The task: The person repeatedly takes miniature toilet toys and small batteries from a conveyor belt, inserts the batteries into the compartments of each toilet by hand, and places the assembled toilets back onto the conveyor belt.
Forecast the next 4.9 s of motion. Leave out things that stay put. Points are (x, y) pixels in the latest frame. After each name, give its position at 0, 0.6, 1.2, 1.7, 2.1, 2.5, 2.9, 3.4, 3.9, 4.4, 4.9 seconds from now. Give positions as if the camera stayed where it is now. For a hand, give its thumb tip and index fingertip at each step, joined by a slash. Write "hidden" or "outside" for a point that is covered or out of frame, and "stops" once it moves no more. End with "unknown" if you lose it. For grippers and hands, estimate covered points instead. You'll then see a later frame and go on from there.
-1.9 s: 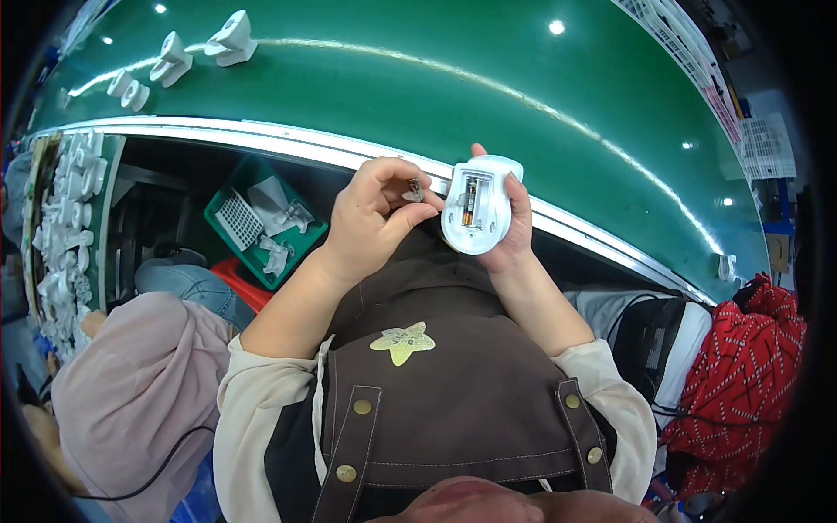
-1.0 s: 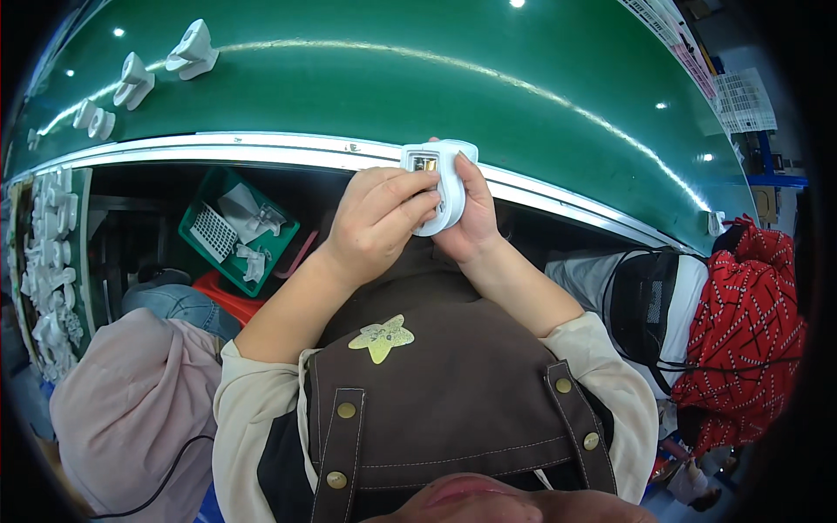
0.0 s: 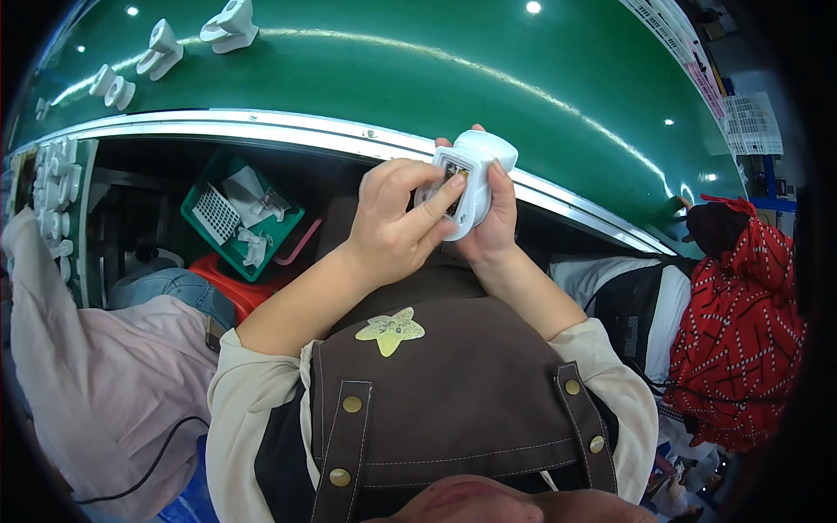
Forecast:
white miniature toilet: (472, 177) (462, 174) (700, 342) (526, 92) (448, 72) (529, 82) (544, 127) (529, 149) (539, 107) (578, 130) (578, 130)
white miniature toilet: (230, 26) (230, 26) (230, 26) (230, 26) (230, 26) (230, 26) (230, 26) (230, 26) (230, 26) (315, 22) (423, 116)
small black and gold battery: (451, 174) (443, 185) hidden hidden hidden (468, 113) (452, 115) (426, 120) (397, 126) (307, 105) (352, 120)
small black and gold battery: (460, 183) (453, 182) hidden hidden hidden (475, 102) (459, 103) (434, 105) (406, 108) hidden hidden
left hand: (448, 218)/(460, 180) (434, 212)/(437, 162) (416, 215)/(413, 174) (393, 192)/(399, 172) (382, 190)/(393, 176) (448, 123)/(466, 107) (474, 121)/(488, 111) (510, 196)/(524, 162) (407, 101)/(413, 89) (295, 87)/(307, 80) (414, 135)/(412, 121)
right hand: (500, 161)/(473, 129) (483, 166)/(476, 128) (701, 367)/(732, 283) (520, 94)/(565, 37) (450, 83)/(455, 23) (545, 66)/(525, 53) (566, 116)/(539, 98) (543, 135)/(522, 125) (529, 115)/(567, 71) (341, 28)/outside (469, 115)/(439, 89)

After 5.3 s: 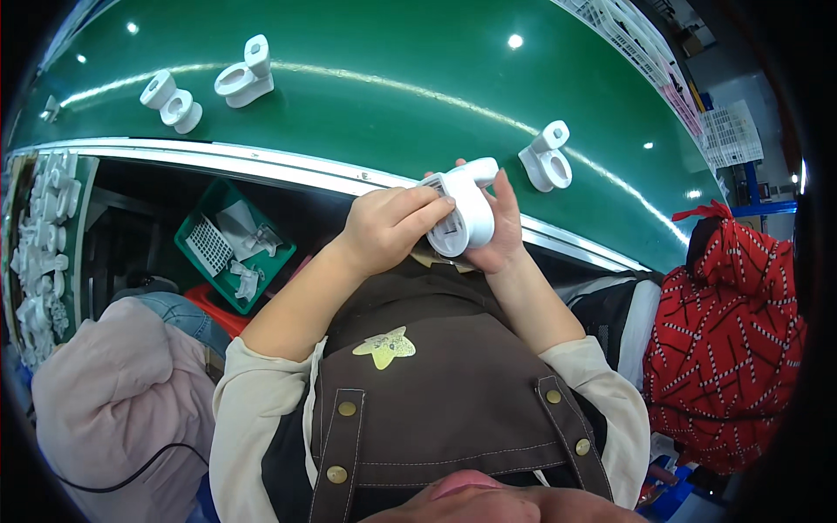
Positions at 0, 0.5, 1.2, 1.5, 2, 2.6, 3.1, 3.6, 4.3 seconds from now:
white miniature toilet: (462, 205) (462, 213) (465, 211) (476, 213) (464, 218) (466, 198) (464, 204) (460, 212) (704, 332)
small black and gold battery: (384, 175) (438, 199) (468, 209) (478, 212) (460, 225) (460, 201) (457, 204) (456, 216) hidden
small black and gold battery: hidden (406, 206) (418, 204) (423, 204) (427, 215) (451, 201) (453, 200) (448, 211) hidden
left hand: (429, 218)/(448, 201) (444, 209)/(437, 188) (450, 225)/(461, 192) (437, 220)/(451, 176) (427, 224)/(431, 209) (433, 225)/(445, 207) (440, 217)/(450, 204) (441, 224)/(448, 186) (428, 207)/(435, 179)
right hand: (491, 181)/(459, 161) (486, 198)/(461, 161) (487, 191)/(474, 166) (502, 190)/(475, 164) (500, 209)/(474, 171) (491, 186)/(477, 164) (491, 189)/(473, 170) (489, 196)/(469, 174) (731, 314)/(732, 255)

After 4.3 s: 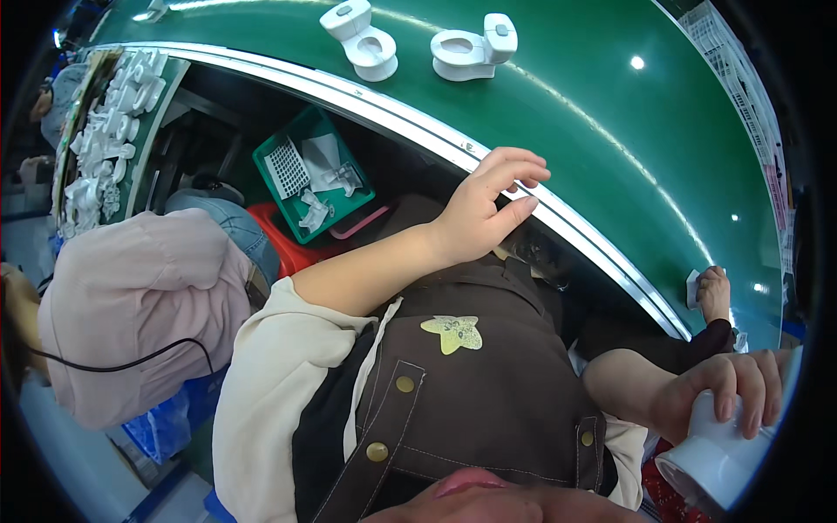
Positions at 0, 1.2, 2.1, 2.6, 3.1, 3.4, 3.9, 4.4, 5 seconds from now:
white miniature toilet: (723, 451) (642, 157) (648, 195) (664, 210) stops
white miniature toilet: (472, 48) (472, 48) (472, 48) (530, 100) (553, 128) (534, 188) (519, 203) (530, 191) (523, 142)
small black and gold battery: hidden (585, 161) (502, 147) (436, 88) (475, 127) (489, 172) (499, 191) (521, 212) (505, 170)
small black and gold battery: hidden (596, 157) (497, 156) (440, 98) (450, 130) (458, 156) hidden hidden hidden
left hand: (528, 204)/(545, 178) (573, 159)/(592, 146) (490, 138)/(510, 134) (427, 89)/(437, 81) (460, 126)/(467, 115) (471, 165)/(479, 145) (480, 190)/(490, 180) (497, 205)/(515, 199) (494, 185)/(516, 156)

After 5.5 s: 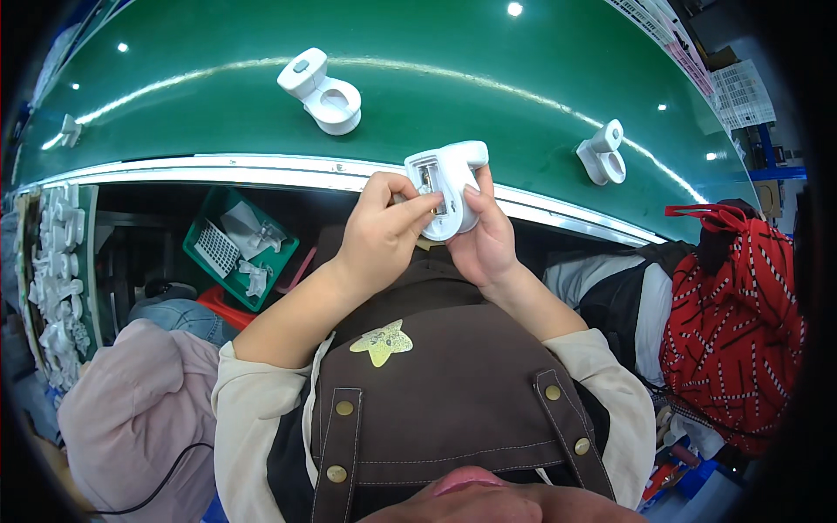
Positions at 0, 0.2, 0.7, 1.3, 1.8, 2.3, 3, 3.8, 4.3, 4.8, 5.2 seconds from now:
white miniature toilet: (445, 188) (443, 188) (437, 182) (411, 189) (398, 191) (386, 193) (380, 193) (545, 500) (433, 191) (367, 187) (363, 229)
white miniature toilet: (320, 93) (320, 93) (320, 93) (320, 93) (320, 93) (320, 93) (320, 93) (332, 100) (234, 108) (293, 125) (293, 125)
small black and gold battery: (426, 183) (417, 182) (421, 179) (392, 185) (383, 191) (374, 197) hidden hidden (449, 219) (363, 189) (356, 224)
small black and gold battery: hidden (393, 198) (400, 199) (399, 192) (383, 186) (379, 170) hidden hidden (501, 186) (388, 183) (380, 217)
left hand: (429, 216)/(436, 201) (421, 209)/(411, 171) (391, 202)/(400, 174) (374, 206)/(377, 186) (352, 195)/(364, 183) (359, 190)/(374, 184) (359, 204)/(359, 196) (320, 102)/(306, 63) (223, 112)/(200, 91) (354, 215)/(347, 184) (354, 247)/(346, 226)
right hand: (469, 189)/(470, 149) (459, 195)/(471, 153) (463, 184)/(457, 148) (433, 193)/(434, 154) unknown

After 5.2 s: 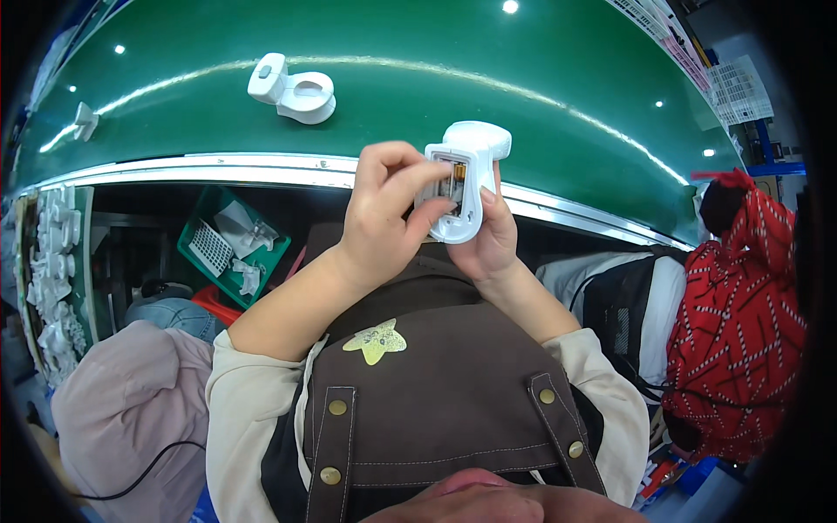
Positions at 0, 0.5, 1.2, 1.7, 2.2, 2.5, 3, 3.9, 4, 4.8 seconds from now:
white miniature toilet: (464, 180) (449, 257) (425, 196) (409, 127) (527, 156) (533, 171) (527, 154) (436, 58) stops
white miniature toilet: (293, 90) (293, 90) (293, 90) (293, 90) (293, 90) (293, 90) (293, 90) (293, 90) (293, 90) (360, 146)
small black and gold battery: (445, 183) (443, 222) (427, 187) (416, 165) (449, 138) hidden hidden (325, 120) (307, 130) (315, 136)
small black and gold battery: (458, 183) (457, 217) (438, 191) (424, 171) hidden hidden hidden hidden hidden hidden
left hand: (443, 208)/(447, 176) (438, 246)/(443, 201) (330, 167)/(329, 145) (352, 172)/(359, 161) (423, 165)/(448, 148) (449, 140)/(462, 123) (500, 193)/(527, 166) (323, 127)/(329, 100) (306, 138)/(309, 112) (319, 153)/(312, 133)
right hand: (488, 190)/(474, 135) (487, 230)/(458, 187) (464, 164)/(510, 88) (445, 132)/(444, 63) (558, 141)/(537, 127) (560, 152)/(531, 134) (542, 151)/(536, 127) (469, 80)/(495, 24) (374, 99)/(383, 28) (382, 110)/(338, 118)

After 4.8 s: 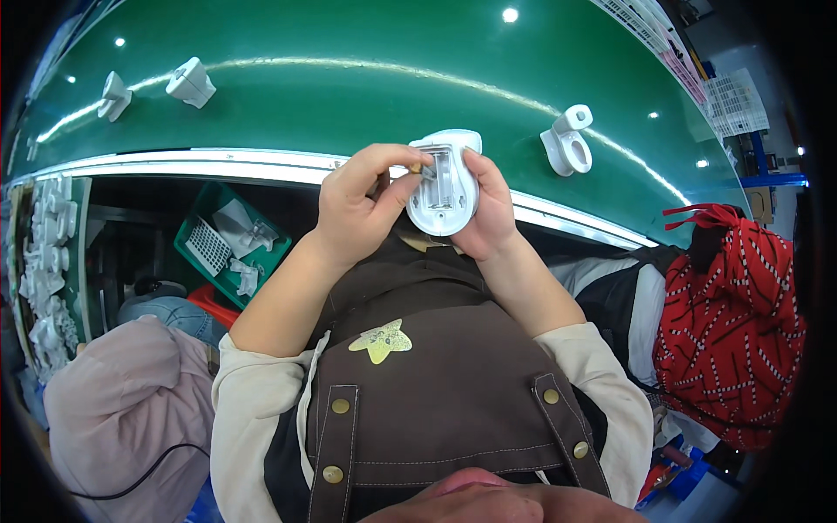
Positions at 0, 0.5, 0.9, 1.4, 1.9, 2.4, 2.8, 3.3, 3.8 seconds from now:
white miniature toilet: (443, 180) (454, 186) (456, 194) (453, 196) (460, 194) (463, 194) (603, 263) (599, 173) (434, 91)
small black and gold battery: (422, 170) (440, 193) (448, 198) (447, 198) (449, 184) (490, 182) (531, 182) (591, 184) hidden
small black and gold battery: hidden hidden (408, 191) (430, 200) (471, 198) (511, 195) (547, 192) (594, 190) hidden
left hand: (411, 183)/(414, 163) (432, 216)/(437, 199) (431, 215)/(425, 166) (428, 210)/(422, 171) (440, 210)/(461, 197) (457, 205)/(459, 178) (419, 354)/(462, 267) (398, 207)/(409, 181) (371, 189)/(382, 176)
right hand: (474, 149)/(426, 145) (483, 168)/(455, 154) (489, 174)/(445, 156) (488, 177)/(454, 164) (488, 178)/(470, 159) (484, 188)/(486, 154) (615, 305)/(604, 213) (619, 190)/(593, 123) (431, 98)/(428, 43)

